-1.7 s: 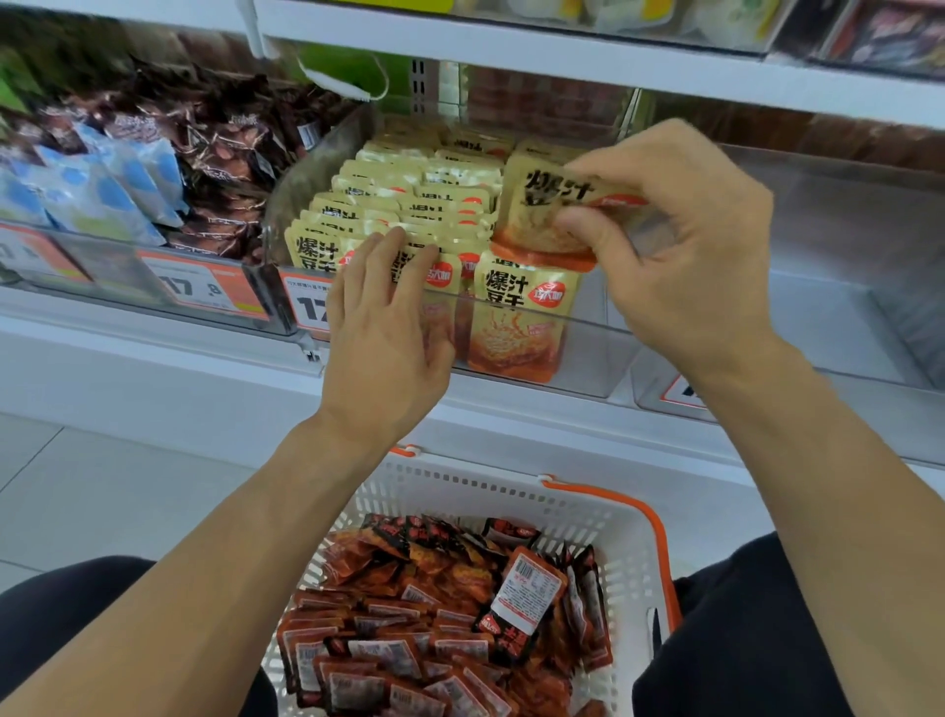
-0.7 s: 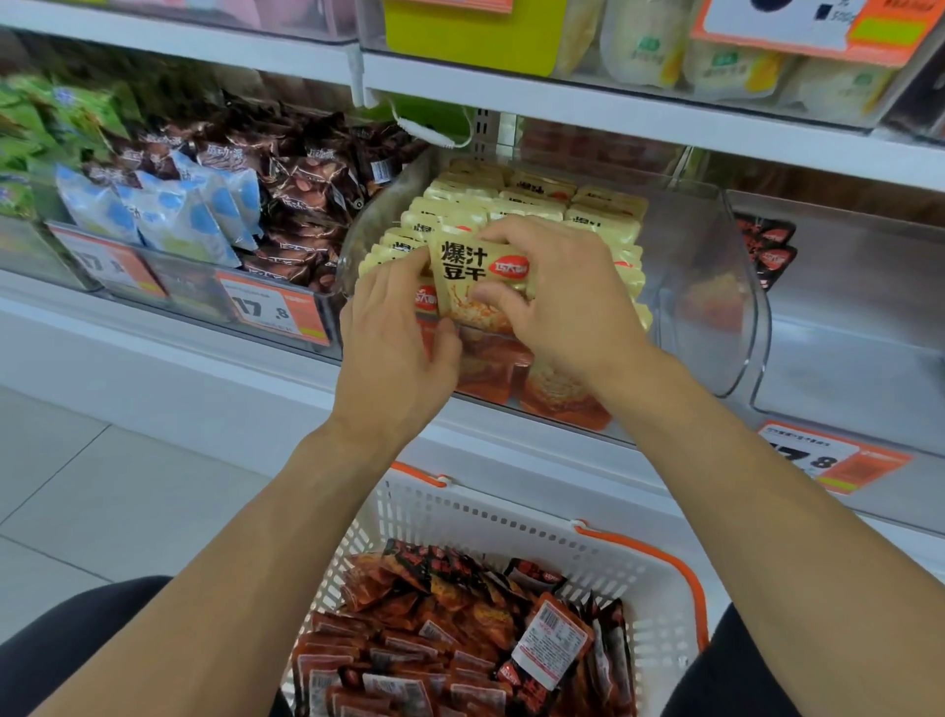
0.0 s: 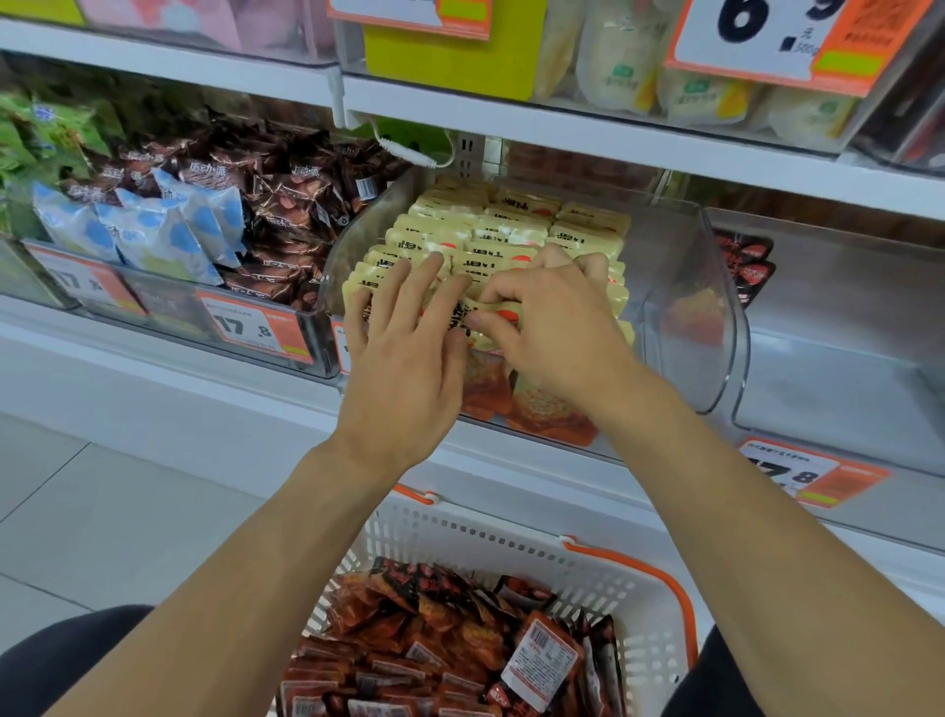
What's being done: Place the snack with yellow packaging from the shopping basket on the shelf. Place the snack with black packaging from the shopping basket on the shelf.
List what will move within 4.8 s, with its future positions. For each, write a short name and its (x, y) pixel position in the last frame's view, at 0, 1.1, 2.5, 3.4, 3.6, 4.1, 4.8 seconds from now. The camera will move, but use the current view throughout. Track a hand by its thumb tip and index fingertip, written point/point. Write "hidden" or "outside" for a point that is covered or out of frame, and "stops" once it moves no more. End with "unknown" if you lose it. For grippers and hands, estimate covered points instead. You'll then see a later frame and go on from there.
black snack packet: (537, 668) (537, 668) (557, 630) (870, 456) (898, 344) (719, 300) (717, 285)
left hand: (453, 327)/(460, 281) (514, 352)/(498, 288) (552, 592)/(553, 606) (866, 398)/(852, 415) (826, 370)/(734, 296) (797, 461)/(755, 293) (798, 452)/(745, 293)
right hand: (459, 305)/(474, 313) (561, 301)/(579, 266) (542, 698)/(540, 612) (882, 485)/(864, 428) (897, 366)/(933, 339) (724, 299)/(743, 299) (717, 304)/(734, 295)

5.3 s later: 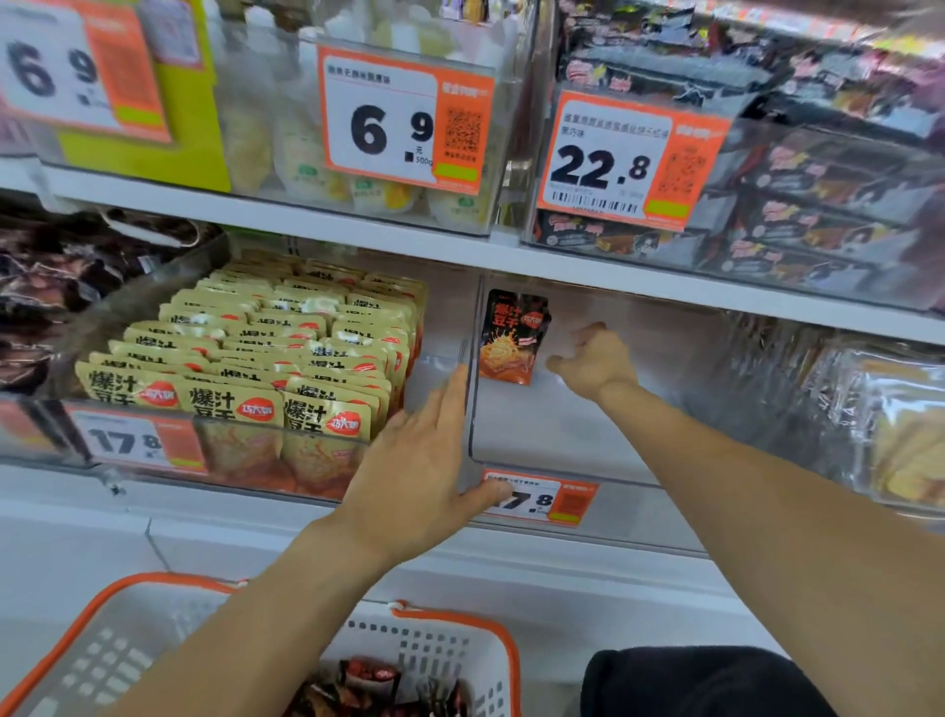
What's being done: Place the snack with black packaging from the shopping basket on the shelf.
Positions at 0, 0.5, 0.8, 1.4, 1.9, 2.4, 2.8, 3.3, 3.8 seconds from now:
black snack packet: hidden hidden hidden outside (406, 624) (577, 408) (523, 367) (510, 351) (494, 364)
left hand: (517, 479)/(470, 355) outside/(381, 696) outside outside (399, 619)/(384, 624) (494, 469)/(442, 379) (482, 478)/(454, 397) (475, 478)/(451, 399) (397, 519)/(405, 505)
right hand: (552, 356)/(574, 338) (415, 682)/(404, 667) outside outside (420, 611)/(433, 569) (597, 391)/(597, 368) (549, 353)/(541, 343) (527, 333)/(554, 318) (537, 346)/(536, 332)

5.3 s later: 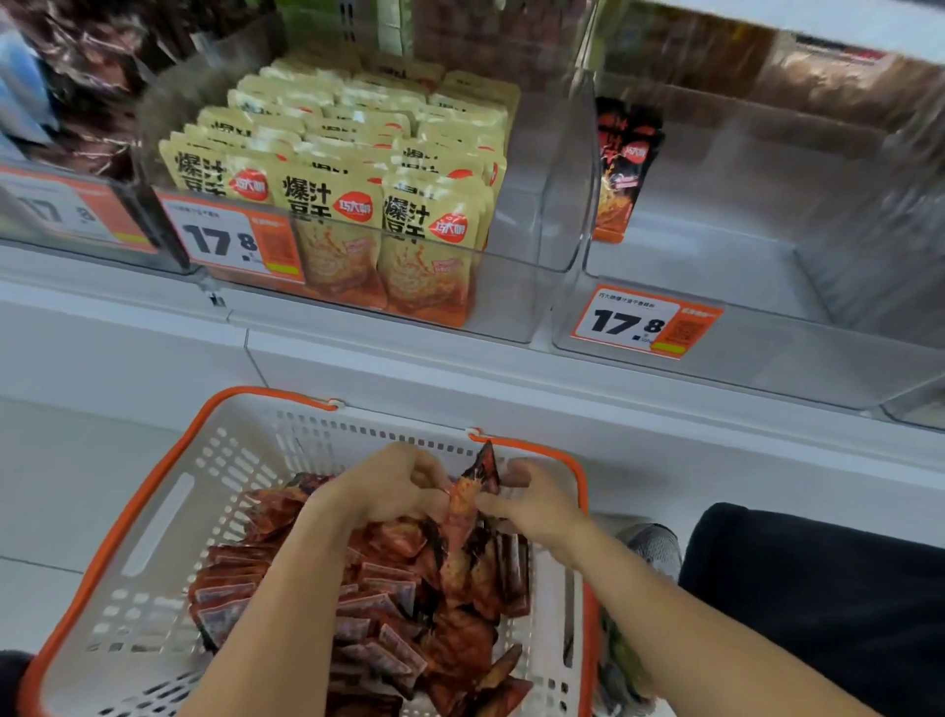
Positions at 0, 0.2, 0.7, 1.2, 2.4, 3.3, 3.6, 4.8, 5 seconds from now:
black snack packet: (468, 500) (483, 462) (709, 160) (636, 186) hidden (612, 262) stops
black snack packet: hidden hidden hidden hidden hidden (491, 566) (445, 534) (652, 258) (627, 265)
left hand: (444, 502)/(443, 497) (452, 475)/(456, 454) (512, 298)/(501, 262) (594, 303)/(569, 233) (501, 430)/(501, 411) (466, 575)/(469, 562) (433, 544)/(440, 524) (637, 292)/(574, 198) (624, 285)/(571, 197)
right hand: (475, 498)/(491, 470) (499, 461)/(514, 443) (718, 164)/(761, 140) (650, 177)/(667, 158) (593, 279)/(592, 262) (510, 564)/(502, 510) (453, 562)/(460, 500) (653, 259)/(663, 247) (626, 268)/(640, 264)

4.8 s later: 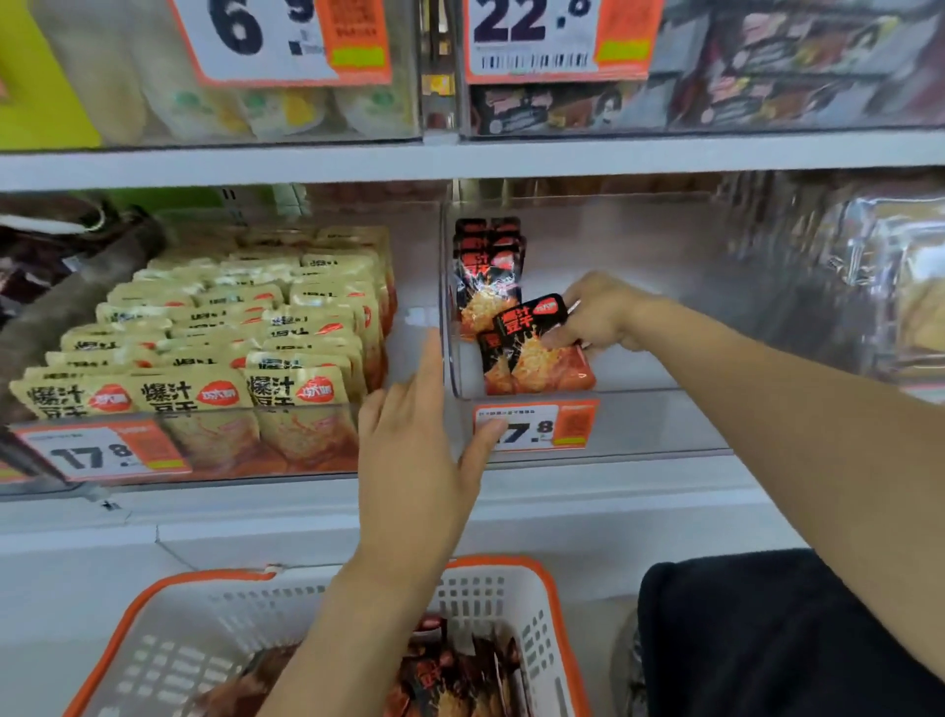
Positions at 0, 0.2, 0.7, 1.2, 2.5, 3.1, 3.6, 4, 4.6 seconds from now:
black snack packet: (543, 346) (526, 355) (500, 298) (492, 294) (485, 283) (485, 284) (483, 293) stops
left hand: (507, 406)/(429, 331) (494, 402)/(425, 332) (487, 402)/(426, 335) (488, 410)/(430, 337) (486, 420)/(432, 339) (483, 414)/(428, 332) (439, 491)/(450, 478) (484, 707)/(467, 695) outside/(452, 711)
right hand: (542, 348)/(551, 332) (523, 360)/(538, 350) (503, 303)/(522, 288) (487, 317)/(525, 242) (482, 299)/(489, 222) (486, 288)/(497, 209) (522, 276)/(545, 236) (480, 646)/(464, 621) (490, 698)/(488, 635)

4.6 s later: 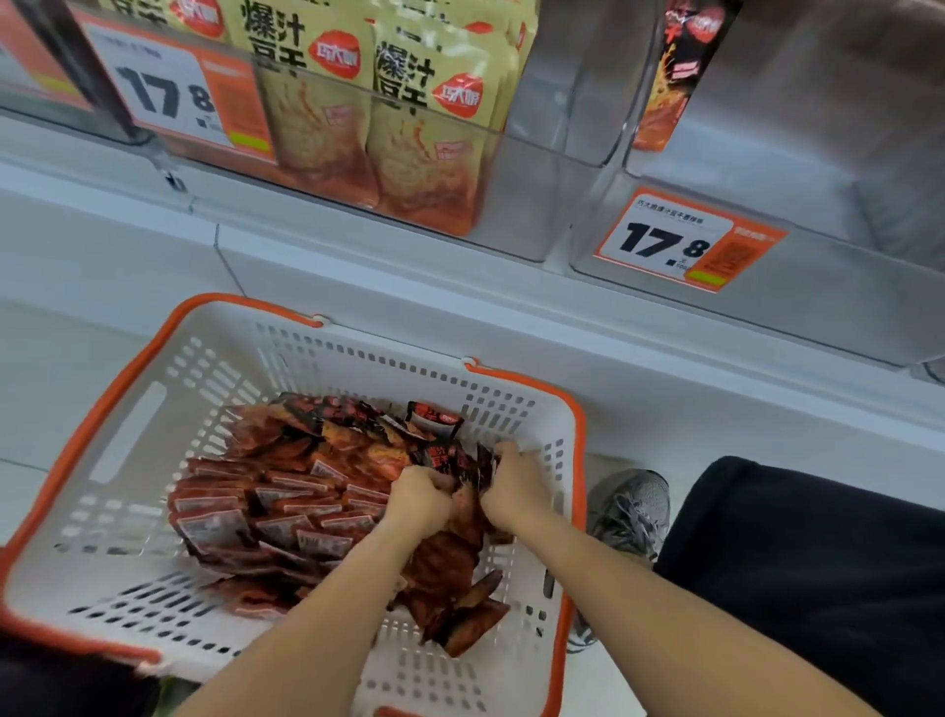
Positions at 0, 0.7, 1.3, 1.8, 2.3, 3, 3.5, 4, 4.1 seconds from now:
black snack packet: (470, 495) (532, 328) (731, 93) (662, 77) (667, 76) (674, 82) stops
black snack packet: hidden hidden hidden hidden hidden hidden (398, 472) (383, 486) (379, 497)
left hand: (453, 501)/(450, 490) (520, 352)/(525, 340) (657, 209)/(614, 114) (623, 217)/(610, 111) (621, 215)/(616, 104) (405, 467)/(383, 440) (400, 477)/(398, 479) (351, 466)/(328, 461) (355, 483)/(330, 496)
right hand: (489, 491)/(498, 447) (521, 323)/(512, 274) (738, 92)/(774, 33) (680, 76)/outside (685, 68)/outside (457, 425)/(452, 400) (412, 501)/(413, 450) (396, 508)/(382, 494) (386, 529)/(374, 514)

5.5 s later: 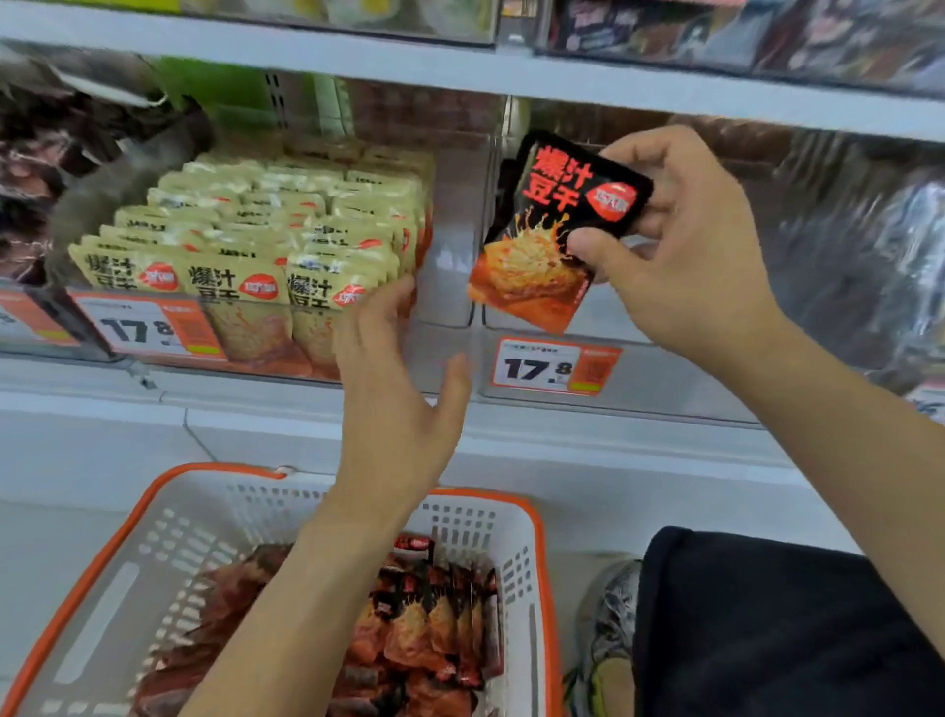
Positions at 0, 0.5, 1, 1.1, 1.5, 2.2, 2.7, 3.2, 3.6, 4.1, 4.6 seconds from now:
black snack packet: (554, 232) (552, 254) (533, 241) (532, 244) (531, 264) (534, 303) stops
black snack packet: hidden hidden hidden hidden hidden hidden hidden outside outside (333, 655) (437, 605)
left hand: (455, 346)/(415, 290) (518, 331)/(470, 250) (512, 330)/(467, 256) (512, 330)/(467, 254) (508, 332)/(472, 247) (388, 678)/(375, 657) (349, 661)/(344, 666) outside/(316, 709) (302, 699)/outside (335, 650)/(304, 685) (361, 692)/(360, 679)
right hand: (572, 236)/(606, 168) (562, 252)/(572, 214) (537, 233)/(553, 185) (533, 240)/(554, 186) (528, 246)/(559, 185) (424, 634)/(421, 612) (367, 694)/(363, 703) outside outside (344, 684)/(337, 674) (375, 688)/(397, 650)

